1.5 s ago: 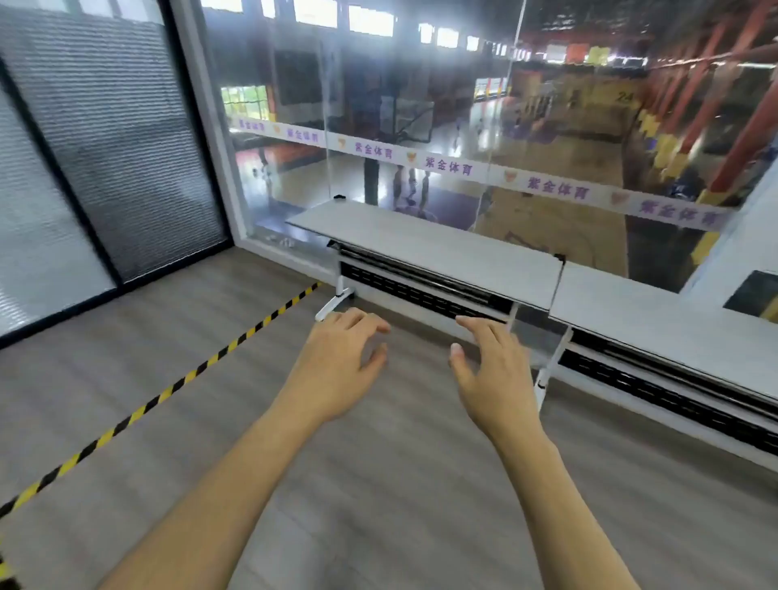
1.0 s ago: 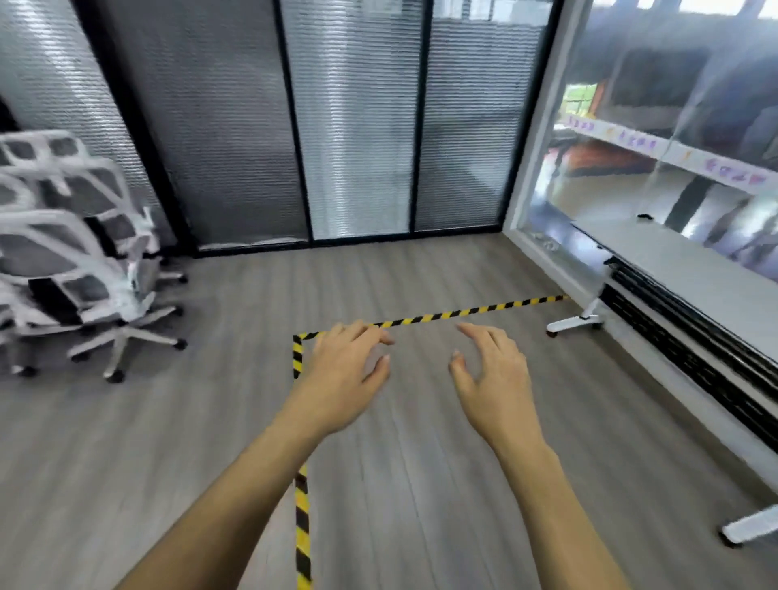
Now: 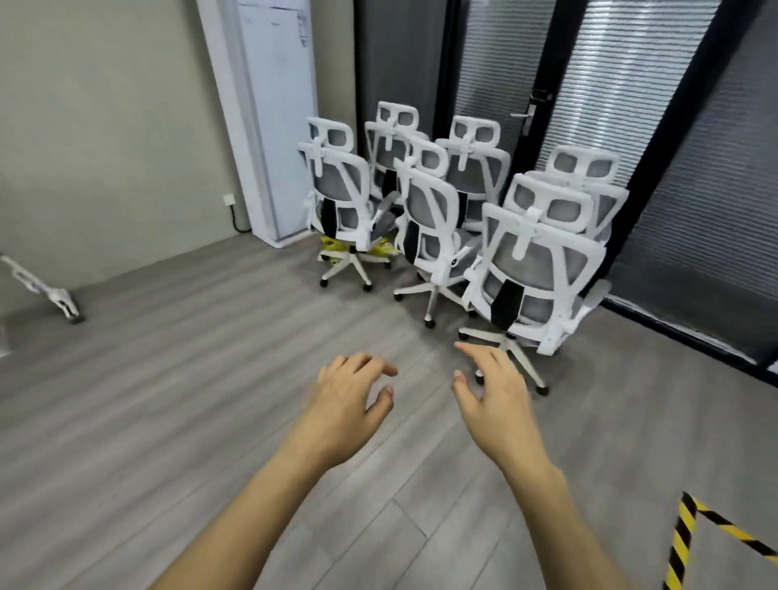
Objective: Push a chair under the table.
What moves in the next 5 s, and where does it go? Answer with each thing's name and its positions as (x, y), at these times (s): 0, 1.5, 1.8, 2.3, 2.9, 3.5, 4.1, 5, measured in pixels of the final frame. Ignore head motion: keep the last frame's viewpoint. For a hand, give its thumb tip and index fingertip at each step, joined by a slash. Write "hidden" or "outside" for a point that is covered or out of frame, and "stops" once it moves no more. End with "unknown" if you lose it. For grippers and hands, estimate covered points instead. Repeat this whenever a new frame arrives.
white mesh office chair: (344, 204) (344, 204) (343, 201) (336, 202) (303, 213) (296, 243) (382, 295) outside
left hand: (390, 374)/(394, 362) (306, 138)/(309, 137) (304, 140)/(306, 137) (303, 144)/(303, 147) (272, 153)/(278, 155) (280, 178)/(294, 185) (379, 232)/(396, 235) outside
right hand: (452, 365)/(449, 337) (339, 139)/(341, 136) (337, 146)/(346, 148) (325, 147)/(335, 153) (273, 162)/(280, 168) (258, 195)/(264, 210) (353, 259)/(357, 280) outside

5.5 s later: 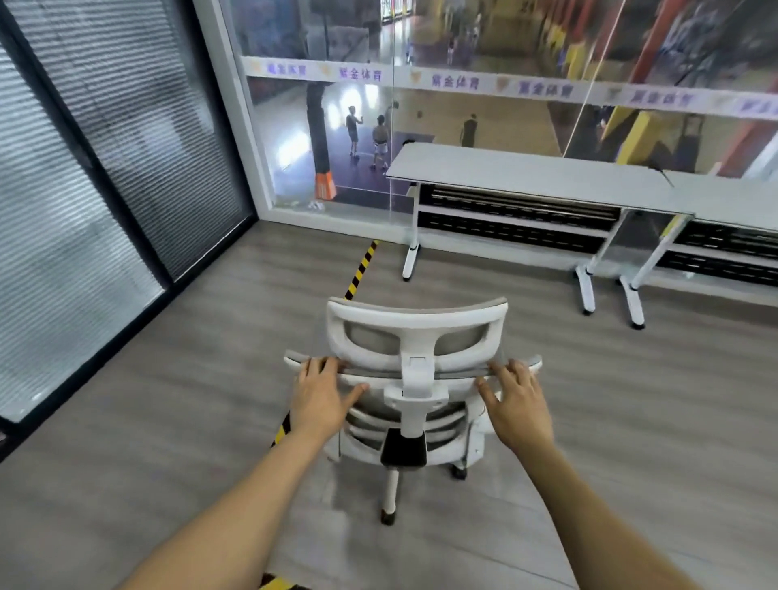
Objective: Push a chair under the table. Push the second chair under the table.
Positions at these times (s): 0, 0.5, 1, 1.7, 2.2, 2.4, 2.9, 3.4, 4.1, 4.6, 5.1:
white mesh office chair: (410, 399) (415, 275) (408, 238) (403, 242) stops
left hand: (367, 384)/(345, 368) (392, 238)/(381, 226) (389, 201)/(379, 185) (363, 233)/(353, 229) outside outside unknown
right hand: (480, 382)/(489, 367) (467, 226)/(472, 214) (458, 197)/(457, 179) (387, 212)/(375, 203) (136, 504)/(93, 505) outside unknown

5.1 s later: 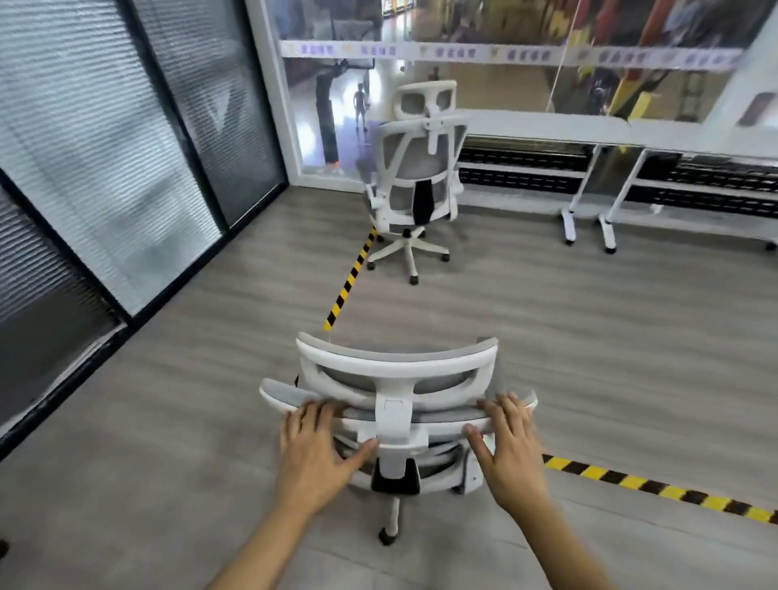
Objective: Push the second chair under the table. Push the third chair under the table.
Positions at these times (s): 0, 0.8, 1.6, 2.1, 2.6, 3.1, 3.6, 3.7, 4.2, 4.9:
white mesh office chair: (397, 435) (547, 285) (573, 203) (565, 185) (554, 185) stops
left hand: (375, 428)/(352, 406) (549, 215)/(523, 221) (583, 142)/(572, 143) (577, 130)/(569, 127) (609, 113)/(598, 116) (608, 133)/(590, 134) (578, 243)/(561, 240) (548, 288)/(531, 288) outside unknown
right hand: (477, 420)/(485, 400) (608, 228)/(623, 225) (628, 138)/(634, 133) (622, 121)/(623, 117) (619, 113)/(613, 109) (592, 129)/(579, 123) (539, 223)/(520, 219) (504, 261)/(480, 261) outside unknown

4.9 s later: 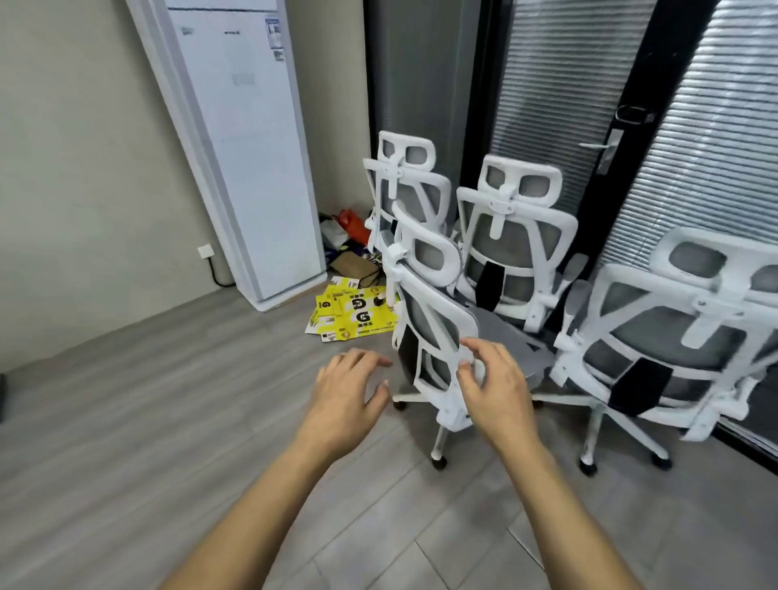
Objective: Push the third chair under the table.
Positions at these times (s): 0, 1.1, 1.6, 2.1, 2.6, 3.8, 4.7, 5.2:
white mesh office chair: (435, 335) (421, 308) (403, 336) (383, 412) outside hidden hidden hidden
left hand: (386, 380)/(390, 365) (386, 248)/(391, 247) (374, 265)/(385, 268) (377, 330)/(399, 332) (377, 533)/(416, 546) unknown
right hand: (466, 362)/(461, 340) (413, 277)/(431, 290) (369, 304)/(384, 324) (320, 378)/(324, 412) outside unknown

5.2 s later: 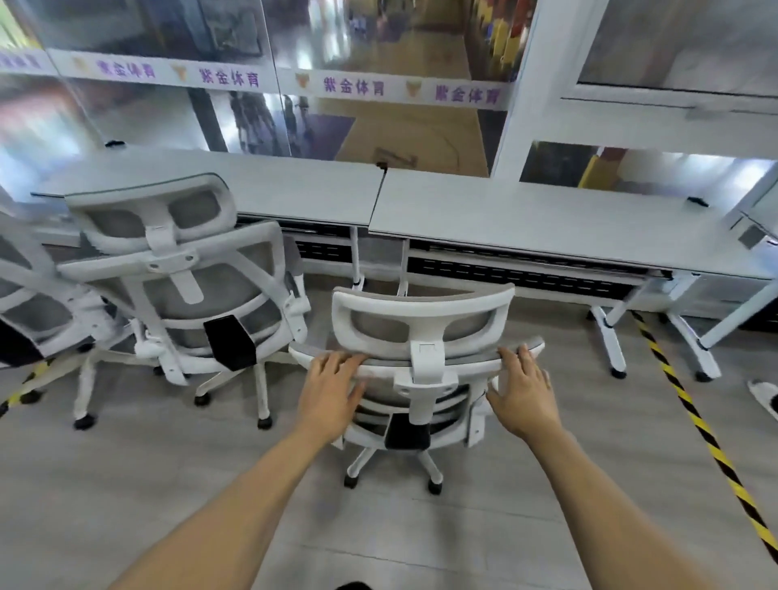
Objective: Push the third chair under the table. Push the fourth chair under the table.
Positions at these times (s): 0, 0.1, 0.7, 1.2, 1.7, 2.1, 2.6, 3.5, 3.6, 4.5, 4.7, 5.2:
white mesh office chair: (417, 392) (422, 377) (426, 342) (363, 372) stops
left hand: (359, 383)/(363, 355) (375, 364)/(374, 336) (413, 343)/(401, 313) (327, 526)/(315, 505) unknown
right hand: (490, 386)/(506, 346) (496, 358)/(508, 321) (505, 309)/(502, 288) (376, 417)/(360, 404) unknown

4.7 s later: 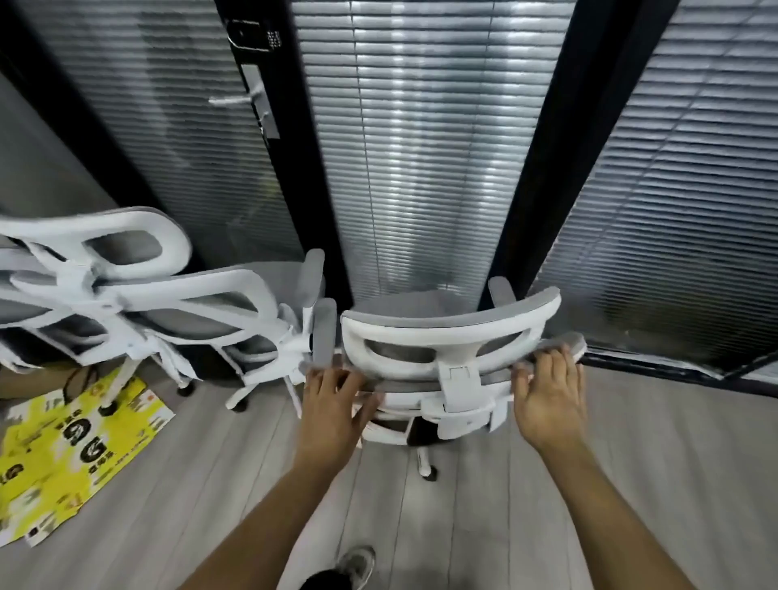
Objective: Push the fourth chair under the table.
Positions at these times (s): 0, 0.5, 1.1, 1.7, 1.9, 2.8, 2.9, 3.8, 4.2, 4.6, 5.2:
white mesh office chair: (438, 389) (438, 414) outside outside outside hidden hidden hidden hidden hidden hidden
left hand: (377, 395)/(364, 388) (366, 416)/(356, 405) outside/(482, 565) outside unknown
right hand: (524, 368)/(537, 364) (528, 427)/(538, 431) outside unknown

